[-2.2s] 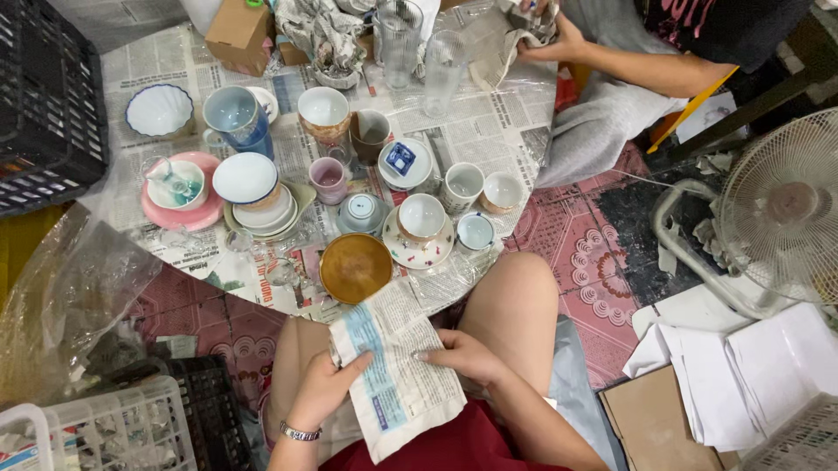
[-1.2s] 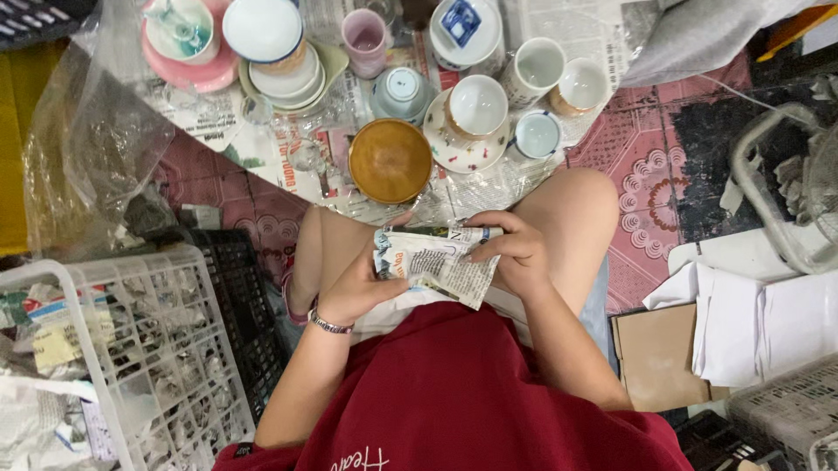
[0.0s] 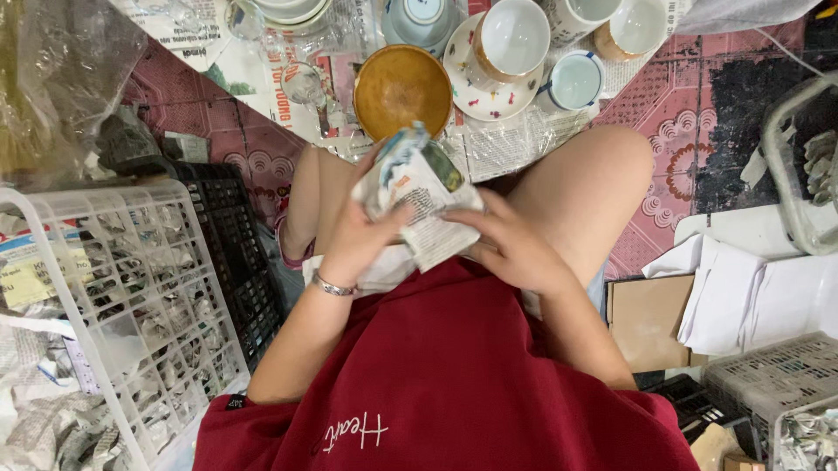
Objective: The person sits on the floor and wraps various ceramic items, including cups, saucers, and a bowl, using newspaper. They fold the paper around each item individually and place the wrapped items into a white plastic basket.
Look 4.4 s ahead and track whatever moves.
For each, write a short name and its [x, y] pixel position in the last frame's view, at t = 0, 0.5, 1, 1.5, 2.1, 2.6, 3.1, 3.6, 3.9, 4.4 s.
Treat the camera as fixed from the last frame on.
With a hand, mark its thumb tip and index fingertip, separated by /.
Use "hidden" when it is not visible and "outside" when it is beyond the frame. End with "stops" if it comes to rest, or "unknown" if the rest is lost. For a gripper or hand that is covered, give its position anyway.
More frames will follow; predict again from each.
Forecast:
newspaper sheet with light blue panel: [419, 196] [440, 212] [439, 231] [439, 243] [430, 227] [416, 218] [341, 189] [340, 126] [386, 103] [359, 126]
amber wooden bowl: [402, 92] [402, 92] [402, 92] [402, 92] [402, 92] [402, 92] [402, 92] [412, 92] [480, 70] [403, 78]
left hand: [409, 211]/[385, 156] [407, 206]/[411, 176] [440, 228]/[445, 231] [442, 239]/[438, 229] [410, 216]/[408, 211] [403, 229]/[394, 211] [344, 197]/[350, 181] [336, 154]/[355, 140] [378, 129]/[394, 126] [382, 127]/[399, 140]
right hand: [469, 252]/[454, 214] [457, 239]/[464, 183] [438, 263]/[437, 193] [441, 255]/[438, 235] [443, 234]/[442, 203] [443, 212]/[439, 209] [457, 138]/[482, 93] [445, 127]/[456, 92] [492, 132]/[501, 93] [434, 115]/[453, 82]

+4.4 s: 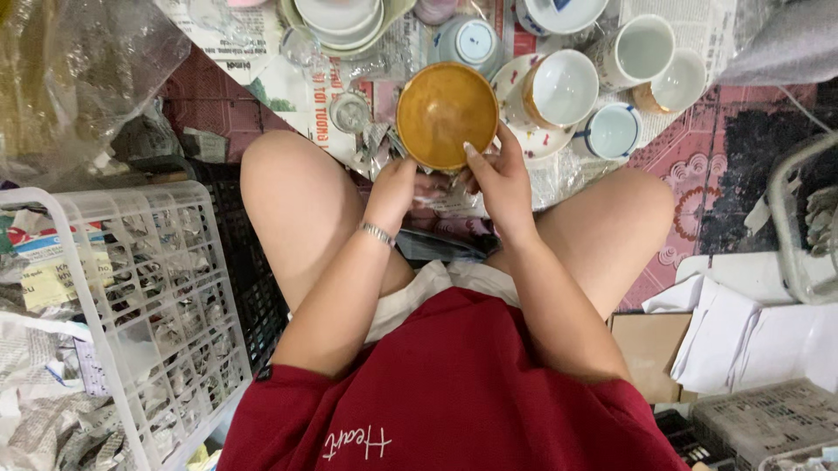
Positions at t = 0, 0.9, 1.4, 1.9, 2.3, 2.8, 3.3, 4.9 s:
amber wooden bowl: [446, 116] [444, 118] [446, 126] [443, 125] [445, 131] [449, 133] [453, 96] [447, 115]
small newspaper scrap: hidden [382, 137] [371, 148] [196, 184] [6, 307] hidden hidden hidden
left hand: [413, 154]/[428, 166] [386, 158]/[354, 138] [361, 162]/[352, 162] [206, 210]/[208, 205] [35, 307]/[15, 337] [399, 214]/[393, 158] [458, 160]/[474, 115] [428, 145]/[418, 120]
right hand: [470, 151]/[490, 119] [447, 194]/[446, 141] [446, 185]/[449, 159] [443, 187]/[446, 156] [447, 190]/[452, 149] [479, 195]/[477, 149] [480, 78]/[477, 39] unknown

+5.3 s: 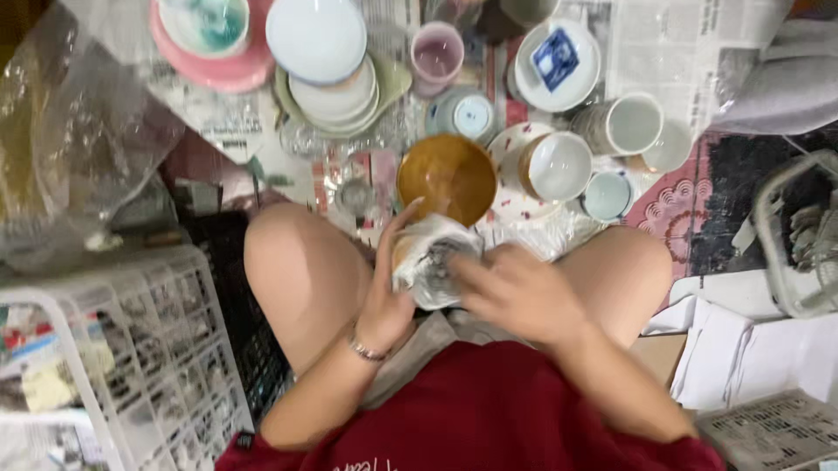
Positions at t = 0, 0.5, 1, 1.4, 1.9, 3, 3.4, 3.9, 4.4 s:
orange patterned teacup with white interior: [422, 259] [422, 284] [429, 288] [436, 292] [433, 295] hidden hidden hidden hidden
newspaper sheet with red Sài Gòn masthead: [439, 262] [437, 287] [443, 294] [451, 300] [453, 301] [444, 327] [453, 322] [443, 317] [446, 342]
left hand: [417, 290]/[408, 218] [410, 303]/[416, 245] [408, 301]/[427, 248] [392, 298]/[427, 249] [430, 324]/[424, 255] [392, 277]/[432, 248] [404, 274]/[437, 245] [383, 271]/[430, 244] [379, 291]/[427, 253]
right hand: [483, 288]/[471, 272] [449, 311]/[451, 278] [451, 307]/[458, 293] [525, 291]/[520, 288] [478, 317]/[490, 303] [474, 346]/[462, 315] [468, 344]/[445, 329] [432, 384]/[410, 371] [458, 337]/[455, 313]

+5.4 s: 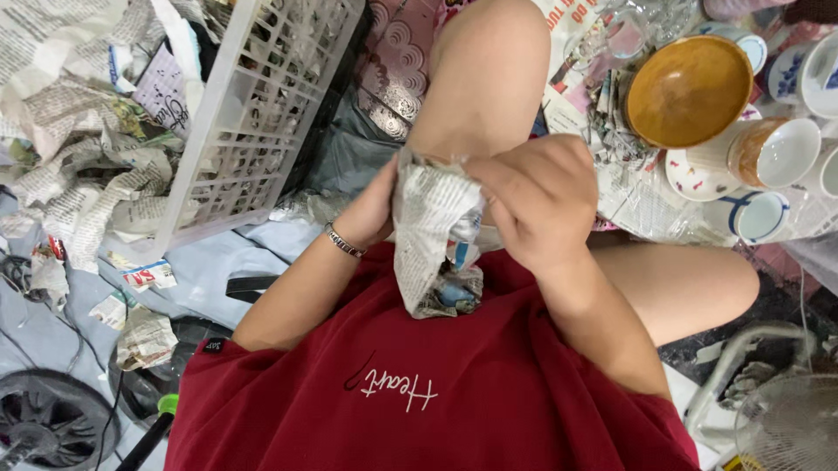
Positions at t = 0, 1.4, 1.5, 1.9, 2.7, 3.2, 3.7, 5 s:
orange patterned teacup with white interior: hidden [415, 174] [416, 169] [412, 170] [389, 196] [398, 195] [402, 204] outside
newspaper sheet with red Sài Gòn masthead: [439, 233] [442, 199] [433, 209] [422, 199] [373, 167] [380, 166] [371, 164] [636, 203]
left hand: [397, 151]/[439, 156] [378, 148]/[411, 136] [385, 148]/[411, 136] [368, 144]/[399, 135] [347, 186]/[359, 175] [377, 201]/[376, 179] [353, 176]/[360, 161] [618, 167]/[634, 149]
right hand: [478, 184]/[472, 167] [492, 207]/[492, 184] [474, 222]/[461, 198] [451, 226]/[439, 197] [412, 244]/[394, 229] [422, 244]/[401, 228] [429, 244]/[429, 228] outside

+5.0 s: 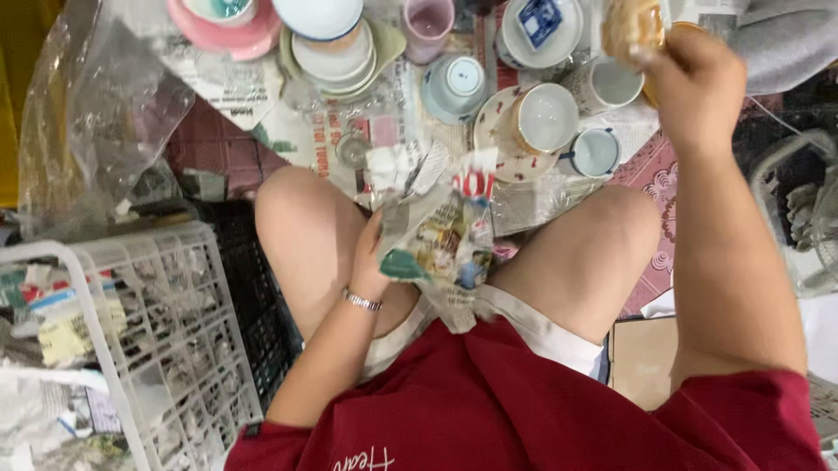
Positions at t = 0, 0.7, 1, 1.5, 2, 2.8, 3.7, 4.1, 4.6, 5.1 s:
orange patterned teacup with white interior: [631, 29] outside outside hidden hidden hidden hidden hidden hidden hidden
newspaper sheet with red Sài Gòn masthead: [439, 233] [453, 212] [431, 224] [438, 261] [478, 273] [508, 254] [476, 239] [492, 206] [508, 217] [502, 227]
left hand: [400, 226]/[403, 200] [414, 200]/[417, 177] [418, 202]/[428, 184] [401, 212]/[411, 198] [455, 263]/[438, 228] [366, 260]/[370, 249] [454, 270]/[455, 243] [512, 257]/[508, 238] [493, 270]/[482, 229] [454, 229]/[453, 211]
right hand: [647, 72]/[656, 55] [665, 21]/[678, 11] [675, 14]/outside [486, 222]/[499, 191] [517, 233]/[519, 212] [597, 213]/[590, 208] [514, 222]/[534, 207] [530, 217]/[510, 195] [547, 213]/[545, 190] [562, 197]/[560, 181]

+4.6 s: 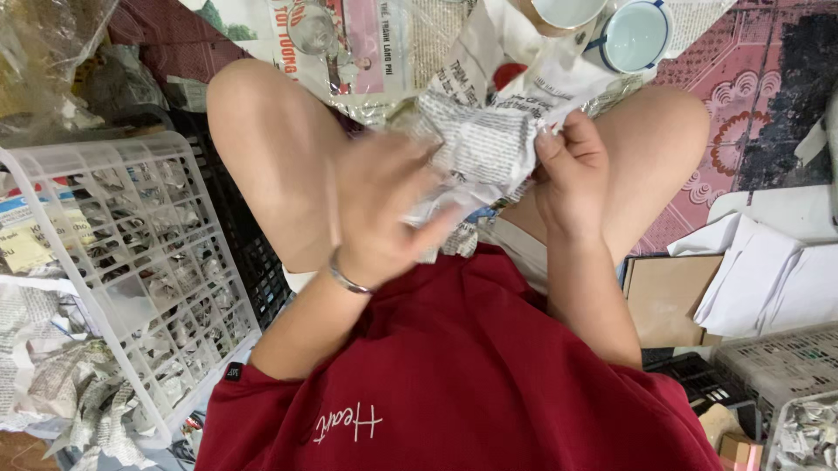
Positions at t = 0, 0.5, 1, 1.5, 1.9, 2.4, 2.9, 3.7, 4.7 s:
newspaper sheet with red Sài Gòn masthead: [487, 141] [485, 155] [494, 146] [508, 163] [497, 174] [512, 164] [468, 150] [471, 131] [479, 151]
left hand: [461, 208]/[445, 157] [425, 158]/[428, 135] [431, 184]/[432, 141] [433, 206]/[425, 126] [435, 207]/[438, 130] [445, 248]/[446, 147] [394, 105]/[400, 111] [410, 139]/[414, 108] [430, 188]/[444, 163]
right hand: [542, 136]/[544, 107] [562, 114]/[562, 93] [533, 133]/[545, 101] [546, 154]/[574, 102] [547, 184]/[559, 155] [542, 173]/[558, 145] [512, 169]/[516, 138] [527, 163]/[520, 150] [546, 157]/[537, 138]

